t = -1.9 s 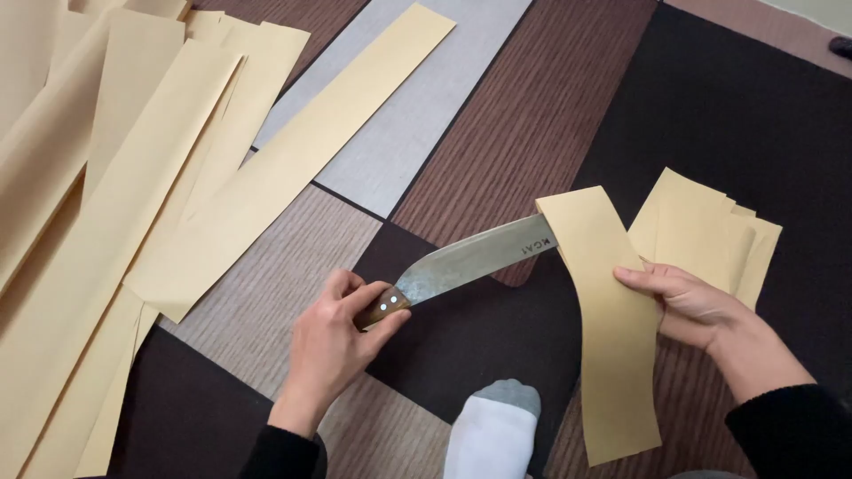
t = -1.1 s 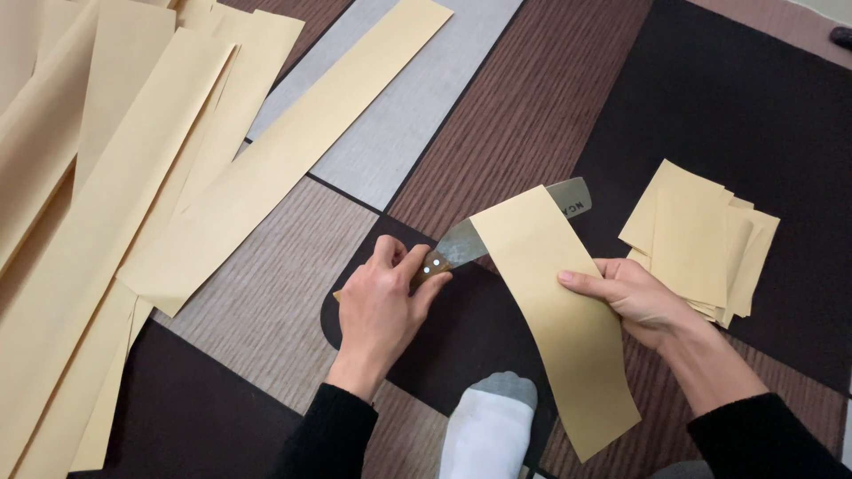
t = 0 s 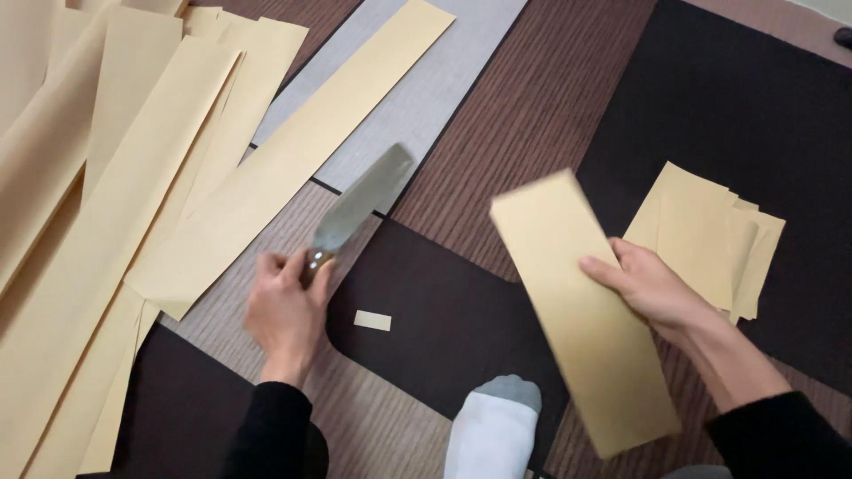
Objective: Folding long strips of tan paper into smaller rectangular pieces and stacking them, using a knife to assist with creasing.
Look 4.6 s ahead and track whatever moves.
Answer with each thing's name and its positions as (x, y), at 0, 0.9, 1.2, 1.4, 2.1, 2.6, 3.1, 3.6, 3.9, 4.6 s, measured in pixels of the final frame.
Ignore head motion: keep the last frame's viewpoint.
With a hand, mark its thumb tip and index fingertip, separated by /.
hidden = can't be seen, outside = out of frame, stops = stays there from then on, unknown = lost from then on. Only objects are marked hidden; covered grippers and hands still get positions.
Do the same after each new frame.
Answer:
short tan paper strip: (586, 313) (461, 257) (480, 284) (509, 289) (514, 289) (514, 289) (512, 292) (510, 293) (510, 293) (511, 283)
left hand: (329, 262)/(308, 256) (356, 215)/(362, 211) (403, 257)/(402, 228) (499, 318)/(516, 287) (471, 295)/(480, 256) (462, 303)/(474, 264) (464, 295)/(474, 265) (454, 284)/(468, 253) (456, 294)/(469, 253) (461, 256)/(445, 245)
right hand: (587, 265)/(584, 269) (564, 329)/(565, 323) (566, 305)/(560, 310) (563, 300)/(556, 304) (558, 300)/(551, 306) (560, 300)/(550, 305) (561, 300)/(552, 305) (559, 300)/(551, 305) (561, 301)/(554, 306) (560, 296)/(549, 297)

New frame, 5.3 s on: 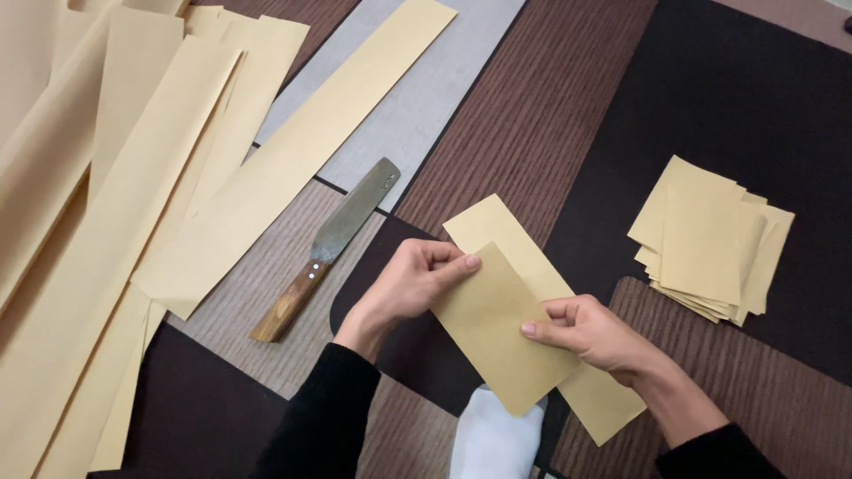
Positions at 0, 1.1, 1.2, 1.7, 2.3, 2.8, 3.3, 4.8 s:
wooden-handled knife: (329, 245) (400, 279) (400, 279) (397, 283) (418, 276) (460, 261) (457, 263) (319, 247)
short tan paper strip: (506, 327) (582, 273) (582, 273) (578, 275) (558, 284) (524, 298) (530, 298) (608, 287)
left hand: (473, 263)/(471, 276) (376, 314)/(362, 293) (377, 317)/(362, 294) (375, 322)/(359, 294) (392, 314)/(376, 287) (442, 292)/(424, 270) (436, 295)/(418, 271) (319, 276)/(292, 266)
right hand: (530, 334)/(529, 341) (610, 279)/(587, 282) (610, 280)/(588, 285) (605, 282)/(583, 283) (585, 290)/(569, 292) (549, 302)/(543, 306) (553, 302)/(549, 307) (635, 297)/(630, 300)

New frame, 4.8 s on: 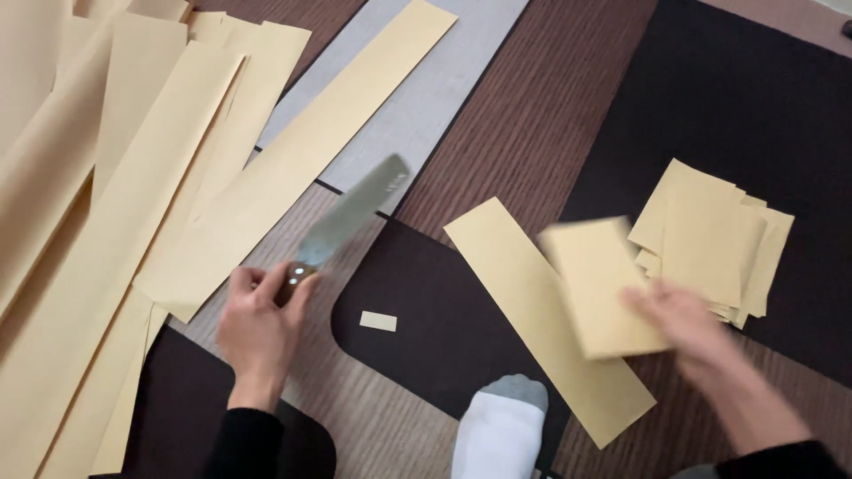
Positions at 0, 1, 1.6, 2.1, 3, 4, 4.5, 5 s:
short tan paper strip: (606, 287) (674, 226) stops
short tan paper strip: (545, 319) (554, 322) (479, 303) (501, 294) (509, 300) stops
left hand: (317, 277)/(290, 267) (451, 289)/(439, 257) (391, 240)/(395, 239) (501, 329)/(521, 283) (457, 304)/(467, 265) (456, 306)/(466, 269) (451, 288)/(462, 271) (450, 319)/(465, 268)
right hand: (632, 298)/(627, 300) (559, 316)/(568, 309) (567, 351)/(562, 350) (564, 303)/(560, 306) (556, 305)/(552, 310) (556, 307)/(551, 312) (558, 308)/(555, 315) (561, 312)/(558, 317)

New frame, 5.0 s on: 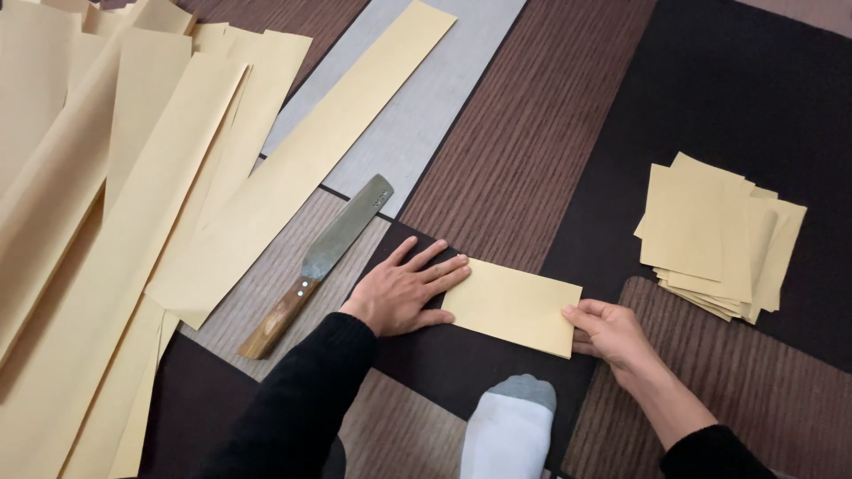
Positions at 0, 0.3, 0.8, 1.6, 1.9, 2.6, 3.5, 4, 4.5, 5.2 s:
wooden-handled knife: (319, 262) (319, 262) (319, 262) (319, 258) (318, 253) (414, 280) (470, 262) (469, 265) (444, 278) (435, 260)
short tan paper strip: (513, 306) (512, 306) (513, 281) (556, 299) (570, 285) (591, 284) (543, 300) (547, 304) (567, 303) (553, 315)
left hand: (453, 320)/(468, 269) (457, 315)/(468, 264) (459, 245)/(458, 259) (321, 294)/(282, 267) (317, 289)/(296, 282) (390, 319)/(371, 300) (452, 295)/(432, 273) (449, 298)/(430, 270) (425, 310)/(406, 281) (416, 288)/(398, 273)
right hand: (567, 311)/(564, 316) (566, 312)/(564, 318) (569, 296)/(564, 299) (577, 306)/(567, 316) (591, 291)/(579, 302) (609, 292)/(594, 298) (561, 308)/(562, 323) (562, 309)/(565, 325) (591, 309)/(593, 323) (572, 323)/(573, 337)

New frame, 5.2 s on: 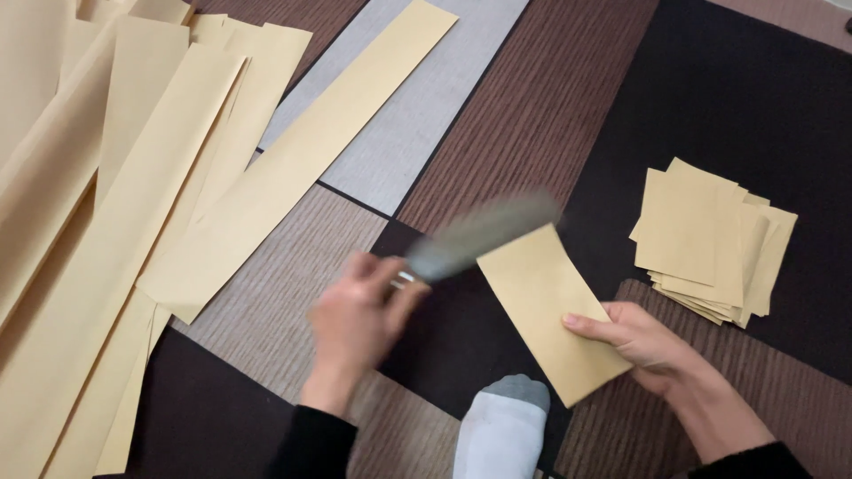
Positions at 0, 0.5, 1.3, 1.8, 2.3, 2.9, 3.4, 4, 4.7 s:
wooden-handled knife: (437, 257) (312, 286) stops
short tan paper strip: (554, 314) (696, 249) (703, 236) stops
long tan paper strip: (300, 160) (300, 160) (311, 149) (349, 154) (444, 206) (523, 287) (510, 252) (521, 276) (520, 275)
left hand: (418, 284)/(400, 269) (313, 312)/(289, 310) (262, 257)/(231, 227) (366, 229)/(352, 234) (453, 239)/(458, 303) (333, 166)/(329, 164) (485, 255)/(509, 214) (532, 306)/(542, 279) (538, 310)/(544, 284)
right hand: (572, 323)/(571, 337) (714, 264)/(720, 270) (618, 289)/(625, 268) (482, 323)/(488, 282) (585, 277)/(570, 282) (733, 352)/(719, 366) (625, 288)/(608, 291) (620, 299)/(614, 300) (628, 302)/(613, 302)

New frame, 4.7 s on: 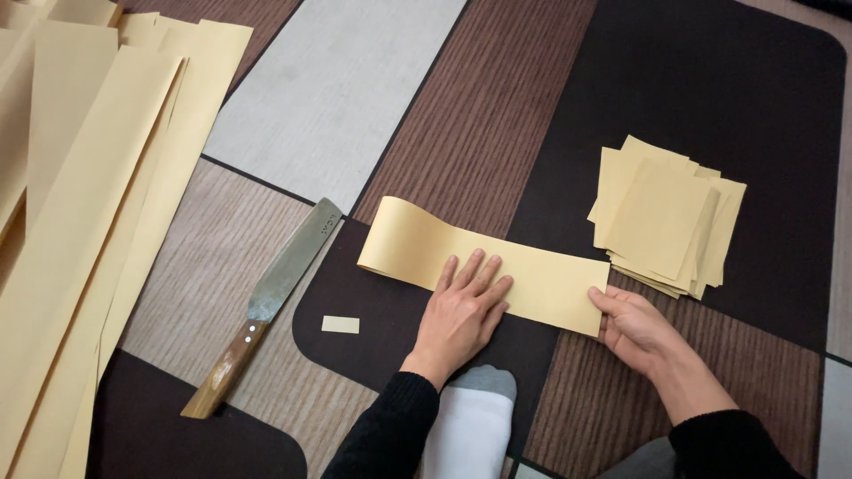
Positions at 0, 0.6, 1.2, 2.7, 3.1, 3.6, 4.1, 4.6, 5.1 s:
wooden-handled knife: (266, 302) (266, 302) (266, 302) (266, 302) (266, 302) (266, 302) (266, 302) (272, 285) (391, 275)
long tan paper strip: (486, 270) (486, 270) (506, 293) (504, 297) (505, 301) (510, 316) (531, 331) (561, 326) (595, 305)
left hand: (505, 305)/(510, 277) (508, 306)/(510, 278) (412, 288)/(407, 248) (391, 299)/(391, 253) (387, 268)/(375, 265) (416, 266)/(411, 265) (388, 287)/(379, 252) (268, 332)/(239, 319) (369, 316)/(356, 290)
right hand: (595, 288)/(580, 289) (595, 287)/(580, 289) (614, 303)/(595, 307) (624, 308)/(606, 312) (620, 315)/(611, 325) (572, 290)/(594, 257) (509, 306)/(509, 297) (560, 276)/(556, 287) (613, 254)/(605, 265)

